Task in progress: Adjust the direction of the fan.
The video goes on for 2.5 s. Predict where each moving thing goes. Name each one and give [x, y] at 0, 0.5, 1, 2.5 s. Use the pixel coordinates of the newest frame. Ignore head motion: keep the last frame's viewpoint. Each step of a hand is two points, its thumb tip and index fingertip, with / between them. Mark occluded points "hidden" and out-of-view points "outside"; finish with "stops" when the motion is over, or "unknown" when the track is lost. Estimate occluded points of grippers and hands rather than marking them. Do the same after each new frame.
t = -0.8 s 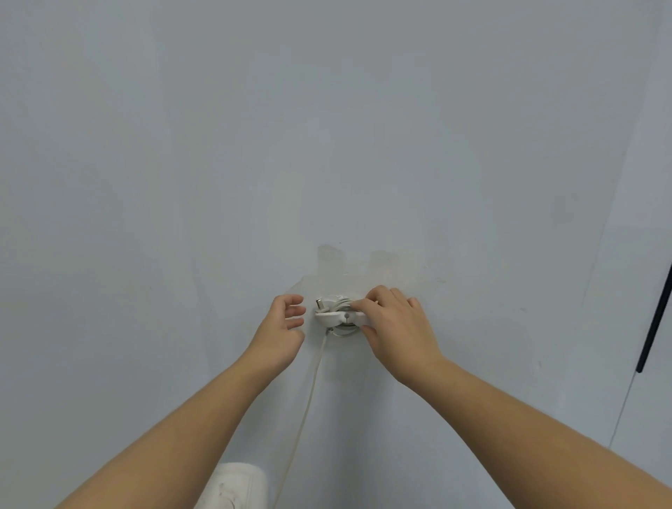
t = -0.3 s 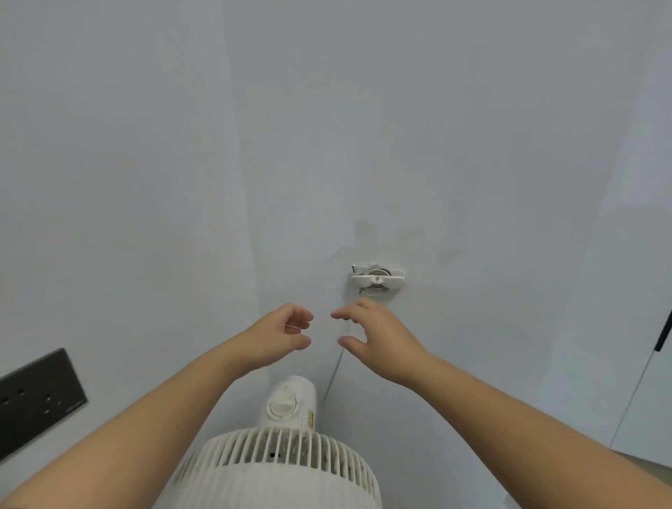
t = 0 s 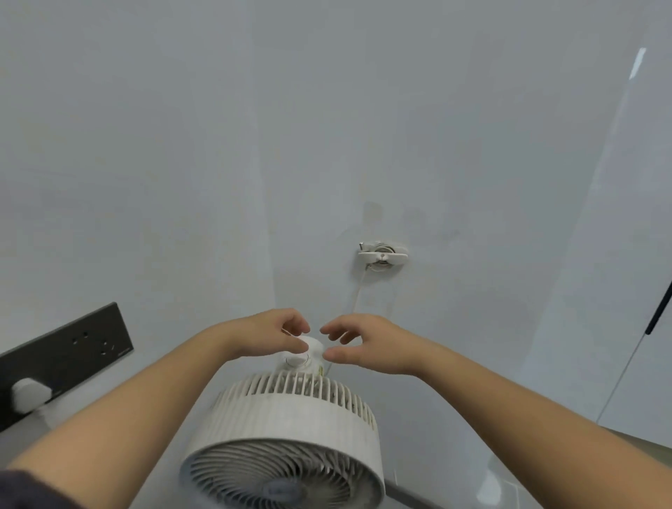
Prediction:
white pedestal fan: [286, 446] [288, 448] [285, 438] [313, 415]
left hand: [307, 345]/[310, 330] [287, 415]/[288, 366] [257, 445]/[284, 347] [308, 409]/[313, 328]
right hand: [322, 352]/[319, 329] [314, 445]/[308, 359] [313, 447]/[295, 348] [352, 405]/[321, 328]

